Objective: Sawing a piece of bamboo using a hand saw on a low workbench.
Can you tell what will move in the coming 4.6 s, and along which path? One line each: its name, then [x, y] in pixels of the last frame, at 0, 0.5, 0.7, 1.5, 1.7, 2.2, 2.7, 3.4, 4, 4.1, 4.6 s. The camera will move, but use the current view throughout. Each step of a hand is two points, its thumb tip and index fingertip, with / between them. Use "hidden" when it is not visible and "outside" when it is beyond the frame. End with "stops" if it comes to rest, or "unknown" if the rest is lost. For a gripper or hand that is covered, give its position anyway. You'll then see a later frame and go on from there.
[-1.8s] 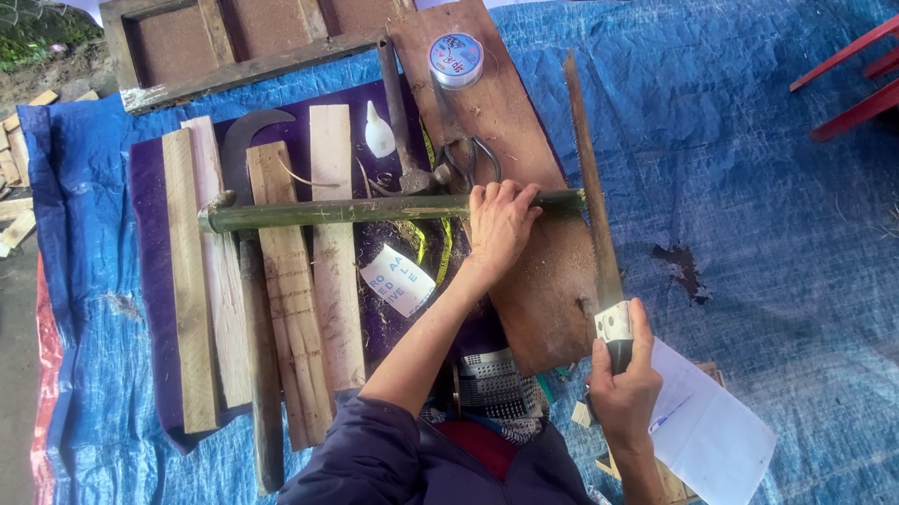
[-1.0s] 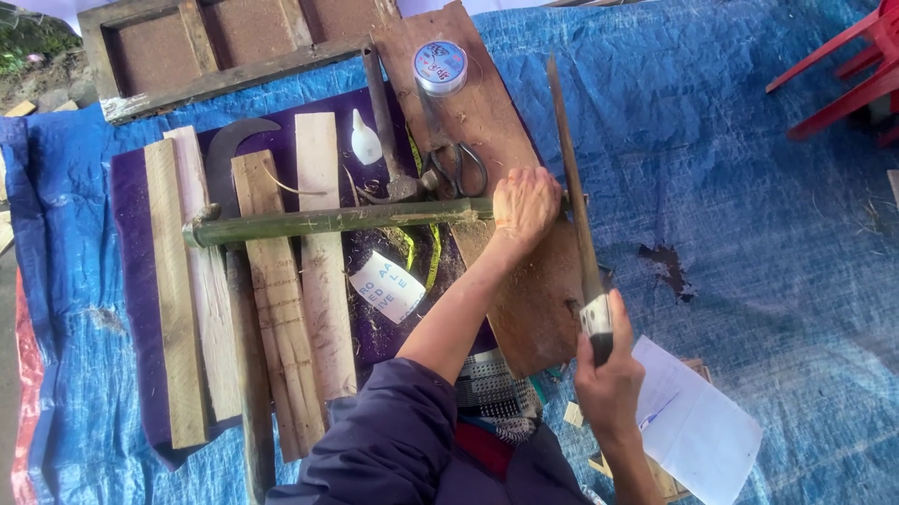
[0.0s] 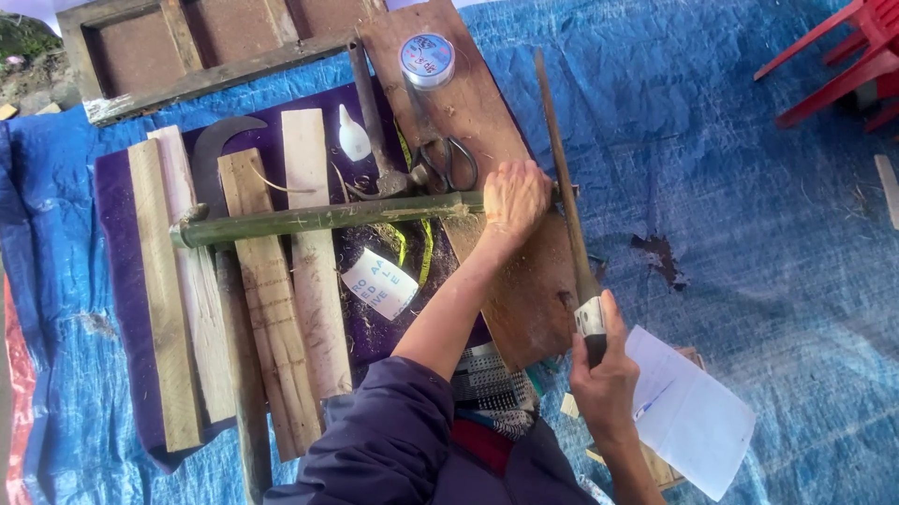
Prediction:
hand saw with black and white handle: [579, 252] [577, 247] [576, 250] [577, 253] [576, 231] [620, 232] [606, 238] [586, 259] stops
left hand: [541, 172]/[531, 183] [542, 171]/[531, 184] [541, 172]/[530, 187] [539, 169]/[530, 182] [543, 176]/[532, 179] [540, 170]/[530, 182] [565, 187]/[533, 183] [540, 205]/[534, 180] [541, 174]/[529, 183] stops
right hand: [576, 338]/[612, 294] [573, 329]/[607, 280] [573, 334]/[606, 289] [576, 342]/[611, 297] [575, 310]/[609, 261] [610, 338]/[657, 302] [604, 341]/[646, 301] [588, 352]/[626, 312] stops

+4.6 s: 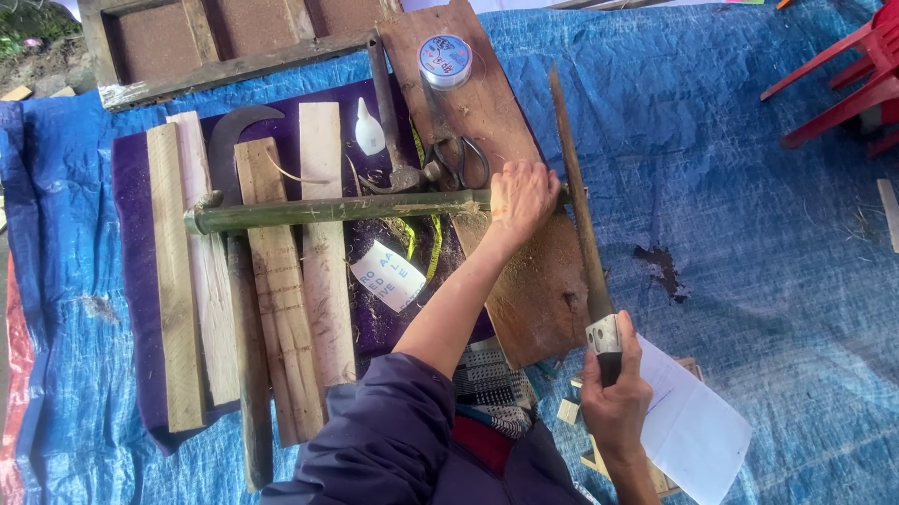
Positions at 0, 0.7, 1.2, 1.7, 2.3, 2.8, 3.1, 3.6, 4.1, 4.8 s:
hand saw with black and white handle: [591, 262] [584, 239] [586, 249] [612, 237] [573, 245] [570, 243] [570, 245] [571, 243] [575, 244] [596, 243]
left hand: [554, 171]/[535, 185] [555, 177]/[540, 193] [557, 176]/[543, 189] [548, 190]/[531, 193] [464, 245]/[465, 228] [420, 298]/[395, 261] [392, 298]/[375, 274] [377, 224]/[377, 186] [385, 220]/[380, 191] [439, 211]/[431, 181]
right hand: [589, 356]/[627, 315] [578, 329]/[616, 286] [584, 343]/[620, 298] [604, 336]/[648, 298] [573, 338]/[611, 298] [568, 342]/[606, 302] [570, 343]/[607, 304] [572, 345]/[605, 307] [572, 344]/[600, 308] [593, 342]/[629, 305]

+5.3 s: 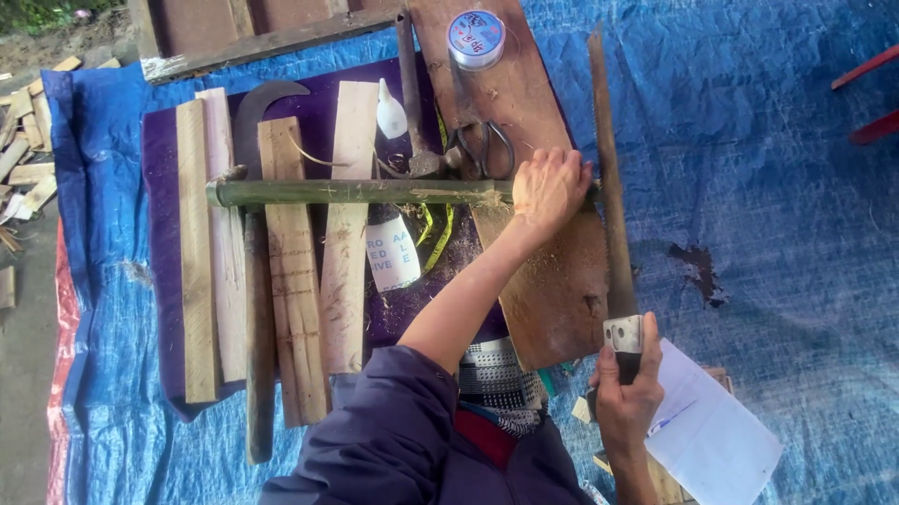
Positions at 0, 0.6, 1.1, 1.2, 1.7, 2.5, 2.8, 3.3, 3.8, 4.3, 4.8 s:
hand saw with black and white handle: [617, 250] [660, 248] [622, 254] [621, 254] [615, 256] [616, 256] [617, 259] [611, 246] [610, 246] [612, 250] [608, 229]
left hand: [589, 164]/[569, 168] [594, 191]/[572, 194] [587, 173]/[569, 178] [587, 171]/[567, 180] [589, 169]/[567, 182] [588, 173]/[566, 182] [582, 168]/[565, 181] [591, 172]/[567, 185] [589, 177]/[572, 188] [589, 176]/[574, 183] [585, 174]/[573, 180]
right hand: [606, 346]/[651, 312] [633, 359]/[686, 333] [609, 355]/[653, 322] [609, 354]/[653, 321] [603, 357]/[642, 316] [607, 350]/[653, 310] [608, 354]/[653, 312] [602, 342]/[644, 299] [599, 344]/[644, 298] [599, 348]/[643, 303] [599, 319]/[640, 273]

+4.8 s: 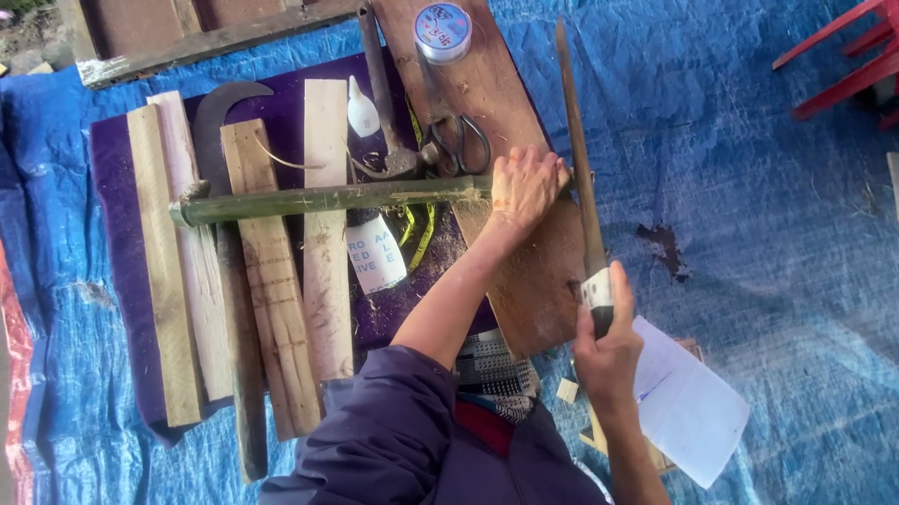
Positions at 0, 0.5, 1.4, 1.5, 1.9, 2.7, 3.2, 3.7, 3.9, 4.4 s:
hand saw with black and white handle: [589, 217] [593, 236] [592, 221] [590, 209] [590, 213] [595, 235] [590, 225] [591, 235] [590, 210] [592, 225]
right hand: [586, 305]/[622, 258] [589, 334]/[625, 291] [588, 315]/[622, 270] [585, 300]/[621, 257] [587, 305]/[621, 263] [591, 331]/[628, 288] [586, 319]/[621, 276] [588, 331]/[624, 288] [587, 298]/[623, 254] [591, 319]/[624, 272]

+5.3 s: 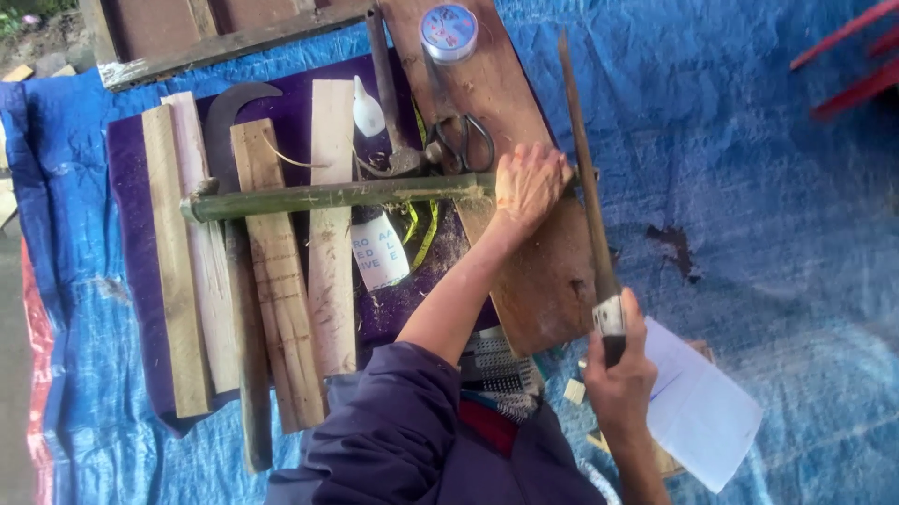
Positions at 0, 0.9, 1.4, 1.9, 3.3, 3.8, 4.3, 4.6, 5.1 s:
hand saw with black and white handle: [596, 238] [591, 212] [586, 208] [592, 245] [585, 203] [588, 238] stops
right hand: [596, 335]/[630, 293] [588, 296]/[624, 248] [586, 295]/[619, 247] [586, 338]/[624, 295] [580, 291]/[615, 243] [583, 334]/[621, 289] stops

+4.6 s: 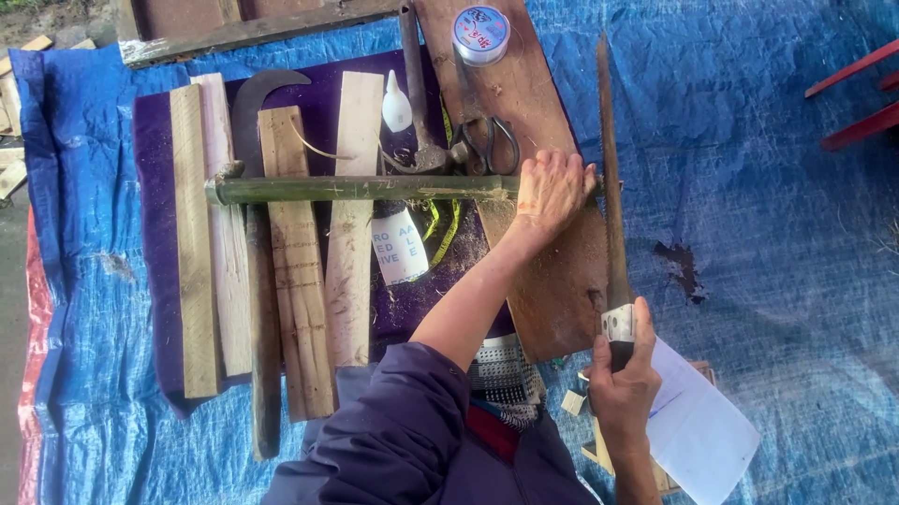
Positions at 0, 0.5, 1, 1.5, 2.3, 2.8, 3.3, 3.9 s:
left hand: [594, 166]/[570, 177] [597, 170]/[575, 172] [523, 220]/[518, 204] [418, 289]/[394, 259] [330, 230]/[354, 172] [333, 219]/[342, 188] [544, 195]/[548, 187] [573, 166]/[554, 181]

